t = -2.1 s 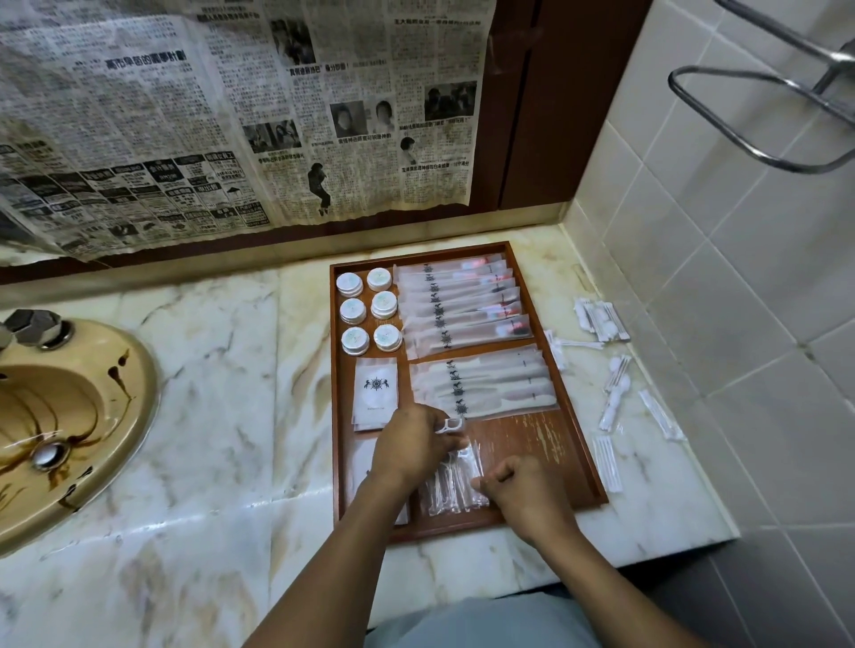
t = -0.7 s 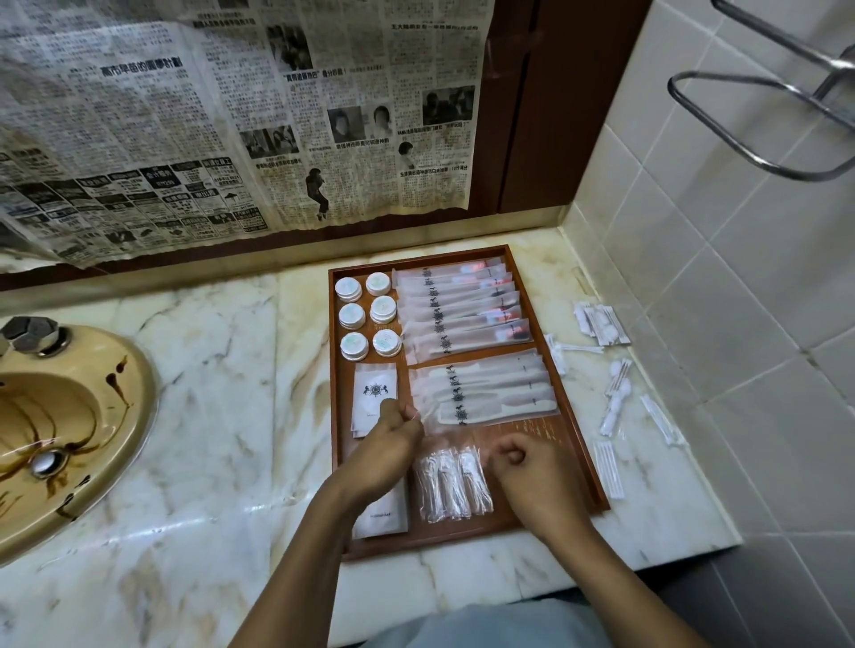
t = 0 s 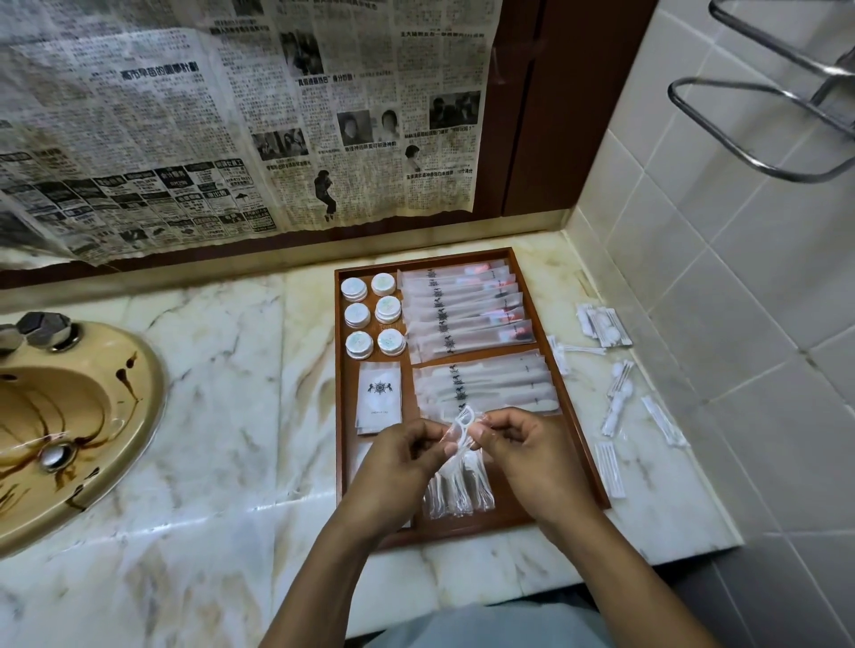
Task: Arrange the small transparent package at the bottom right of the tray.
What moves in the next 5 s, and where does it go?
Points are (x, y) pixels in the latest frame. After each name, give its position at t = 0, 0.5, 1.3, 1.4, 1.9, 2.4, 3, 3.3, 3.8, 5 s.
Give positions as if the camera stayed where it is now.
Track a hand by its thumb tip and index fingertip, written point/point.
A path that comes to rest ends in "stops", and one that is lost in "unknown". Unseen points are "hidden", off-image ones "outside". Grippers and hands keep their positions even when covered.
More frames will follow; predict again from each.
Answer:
wrapped dental floss pick: (462, 430) (467, 434) (469, 451) (472, 458) (475, 475) (475, 474) (475, 477) (474, 476) (472, 476) hidden
left hand: (453, 443)/(458, 444) (461, 441)/(462, 439) (460, 424)/(458, 420) (463, 435)/(458, 431) (468, 442)/(456, 450) (472, 445)/(464, 446) (431, 458)/(428, 439) (431, 460)/(426, 440) (431, 454)/(429, 437) (333, 465)/(344, 473)
right hand: (472, 428)/(473, 429) (479, 428)/(478, 426) (478, 462)/(479, 471) (481, 470)/(486, 477) (488, 484)/(495, 498) (487, 487)/(500, 500) (478, 473)/(491, 486) (476, 474)/(488, 486) (473, 475)/(488, 488) (400, 488)/(426, 498)

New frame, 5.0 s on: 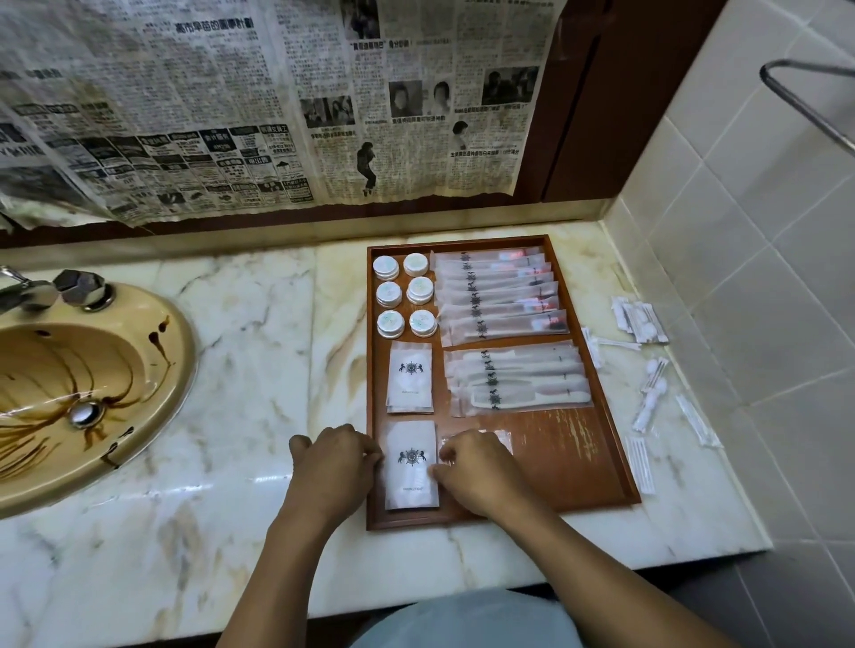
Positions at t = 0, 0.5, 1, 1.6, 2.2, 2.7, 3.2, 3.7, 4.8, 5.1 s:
clear cotton swab packet: (645, 412) (645, 412) (645, 412) (645, 412) (645, 412) (645, 412) (645, 412) (645, 412) (648, 396) (598, 420)
clear cotton swab packet: (696, 420) (696, 420) (696, 420) (696, 420) (696, 420) (696, 420) (696, 420) (696, 420) (685, 434) (704, 434)
left hand: (366, 442)/(375, 450) (357, 460)/(371, 474) (372, 368)/(379, 377) (368, 380)/(376, 394) (363, 385)/(367, 397) (371, 377)/(387, 368) (506, 388)/(516, 378) (642, 399)/(625, 398) (660, 379)/(651, 370) (601, 392)/(597, 389)
right hand: (432, 469)/(457, 480) (425, 466)/(450, 480) (419, 376)/(438, 387) (412, 382)/(433, 381) (416, 387)/(431, 388) (504, 384)/(505, 374) (653, 412)/(657, 402) (700, 446)/(704, 444) (675, 444)/(691, 443) (704, 447)/(696, 450)

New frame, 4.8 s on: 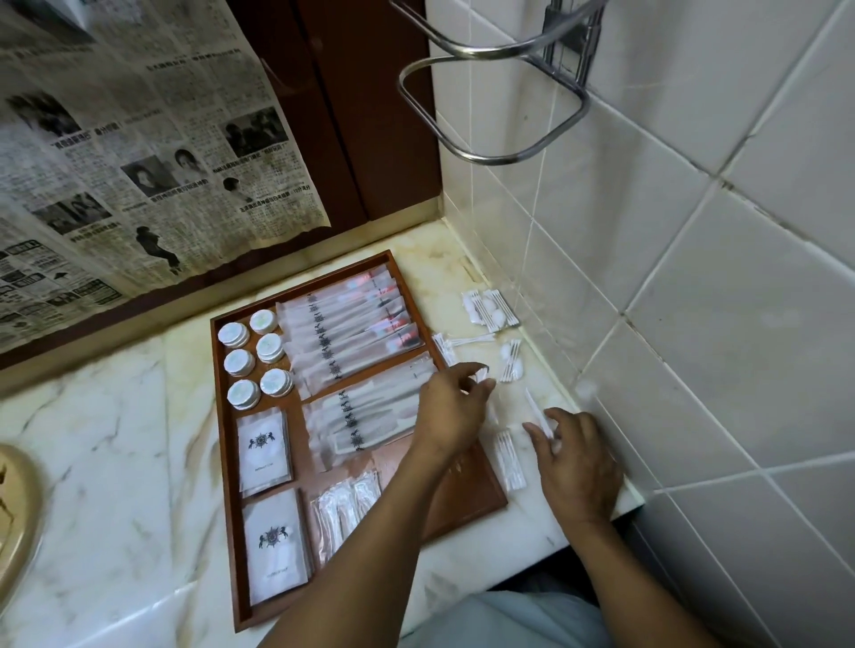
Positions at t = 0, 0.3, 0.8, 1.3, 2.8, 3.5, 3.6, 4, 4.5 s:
clear cotton swab packet: (486, 394) (442, 435) (413, 471) (417, 493) (410, 488) stops
clear cotton swab packet: (540, 415) (553, 411) (490, 432) (482, 446) (424, 483) stops
left hand: (488, 375)/(484, 367) (438, 406)/(434, 404) (411, 441)/(407, 443) (414, 460)/(403, 453) (416, 503)/(405, 469) (414, 498)/(401, 466) (408, 491)/(398, 454) (391, 489)/(392, 459) (403, 494)/(397, 465)
right hand: (533, 428)/(550, 422) (557, 424)/(553, 428) (498, 447)/(498, 443) (490, 456)/(491, 456) (439, 483)/(432, 458) (431, 479)/(428, 459) (447, 462)/(445, 453) (518, 456)/(527, 452) (515, 457)/(515, 466)

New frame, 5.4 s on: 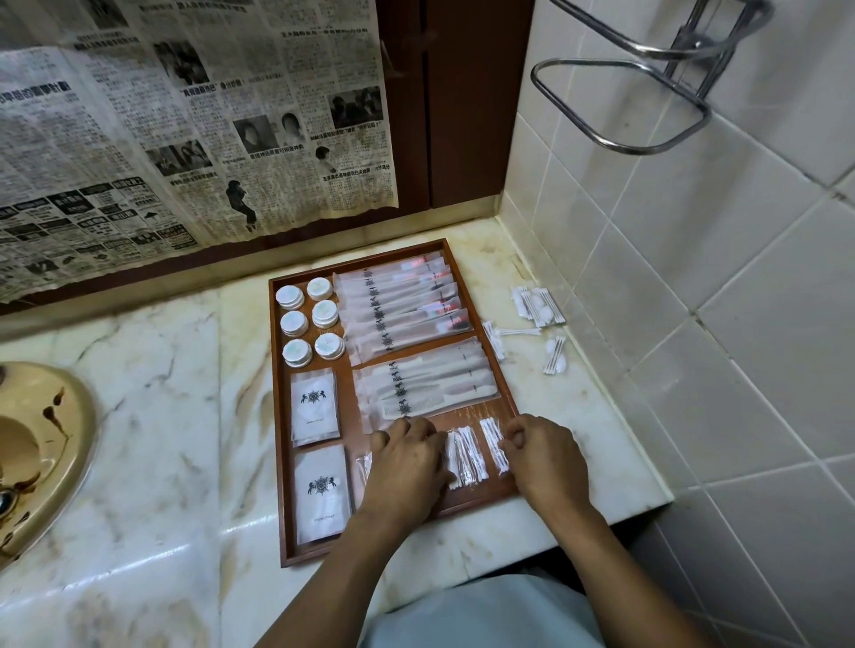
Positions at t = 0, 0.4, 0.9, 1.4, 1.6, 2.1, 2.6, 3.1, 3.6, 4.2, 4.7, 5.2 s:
left hand: (454, 466)/(445, 437) (458, 467)/(447, 444) (461, 467)/(450, 448) (474, 477)/(463, 443) (474, 484)/(461, 451) (474, 474)/(464, 438) (475, 475)/(463, 437) (394, 439)/(407, 412) (424, 446)/(417, 418) (466, 470)/(450, 450) (464, 460)/(449, 439) (453, 411)/(457, 395)
right hand: (508, 440)/(506, 431) (503, 451)/(497, 432) (513, 448)/(493, 428) (506, 455)/(491, 432) (511, 454)/(494, 442) (489, 445)/(493, 440) (483, 449)/(490, 436) (525, 431)/(518, 418) (484, 461)/(486, 428) (475, 461)/(481, 437) (472, 455)/(478, 429) (551, 365)/(563, 362)

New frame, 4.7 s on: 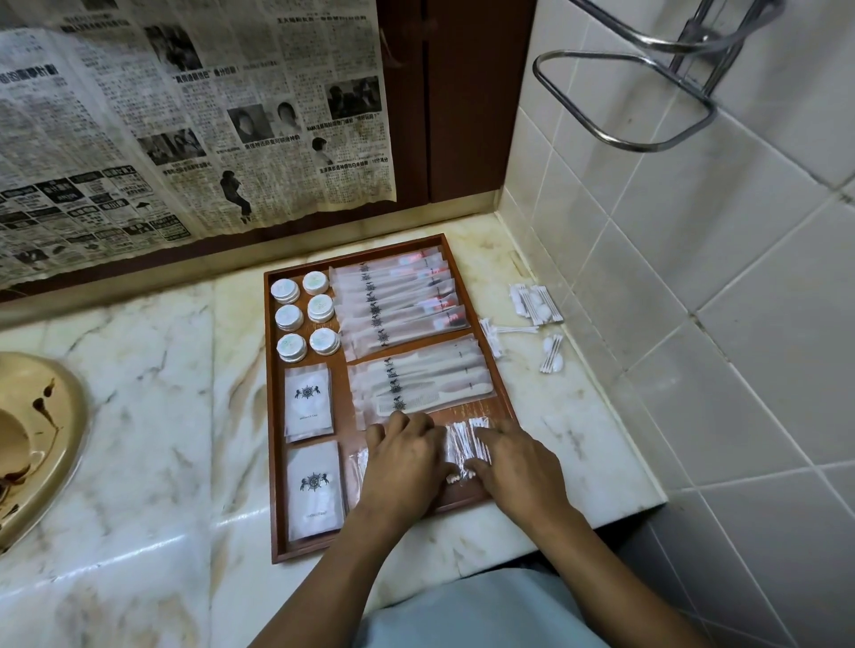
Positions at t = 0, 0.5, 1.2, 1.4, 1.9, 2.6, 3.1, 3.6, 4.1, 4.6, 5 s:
clear cotton swab packet: (550, 353) (555, 350) (558, 352) (557, 349) (561, 352) (562, 363) (556, 437) (556, 437) (492, 440) (480, 442) (480, 440)
clear cotton swab packet: (490, 338) (490, 338) hidden hidden hidden (497, 350) (460, 419) (448, 449) stops
left hand: (458, 459)/(443, 437) (448, 409)/(452, 393) (502, 341)/(482, 325) (503, 340)/(480, 315) (489, 332)/(491, 310) (487, 325)/(490, 322) (449, 385)/(452, 400) (437, 412)/(439, 415) (445, 420)/(442, 409) (446, 430)/(441, 415) (440, 414)/(435, 415)
right hand: (466, 454)/(473, 427) (548, 364)/(560, 361) (549, 365)/(566, 368) (552, 365)/(566, 368) (557, 366)/(566, 371) (565, 375)/(563, 376) (579, 449)/(573, 468) (568, 436)/(559, 442) (510, 435)/(504, 444) (493, 440)/(496, 449) (486, 453)/(498, 457)

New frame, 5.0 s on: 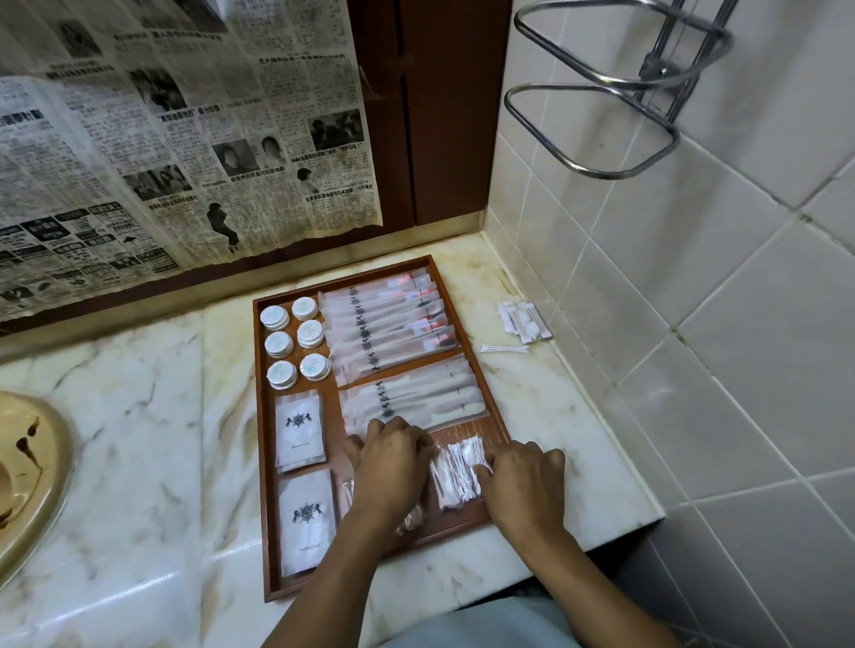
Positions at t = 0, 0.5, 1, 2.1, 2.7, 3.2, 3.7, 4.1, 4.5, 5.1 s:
clear cotton swab packet: (504, 347) (504, 347) (504, 347) (504, 347) (502, 354) (520, 410) (474, 419) (471, 430) (466, 459) (467, 463)
left hand: (432, 437)/(428, 439) (437, 440)/(433, 438) (440, 439)/(434, 436) (432, 439)/(429, 420) (428, 416)/(438, 408) (448, 396)/(449, 388) (469, 401)/(468, 389) (459, 411)/(454, 403) (442, 463)/(437, 432) (444, 467)/(438, 434)
right hand: (481, 475)/(493, 479) (479, 470)/(490, 471) (479, 471)/(491, 472) (505, 431)/(506, 426) (517, 360)/(515, 351) (510, 401)/(507, 403) (479, 423)/(476, 433) (476, 428)/(478, 435) (484, 458)/(474, 463) (469, 464)/(471, 471)

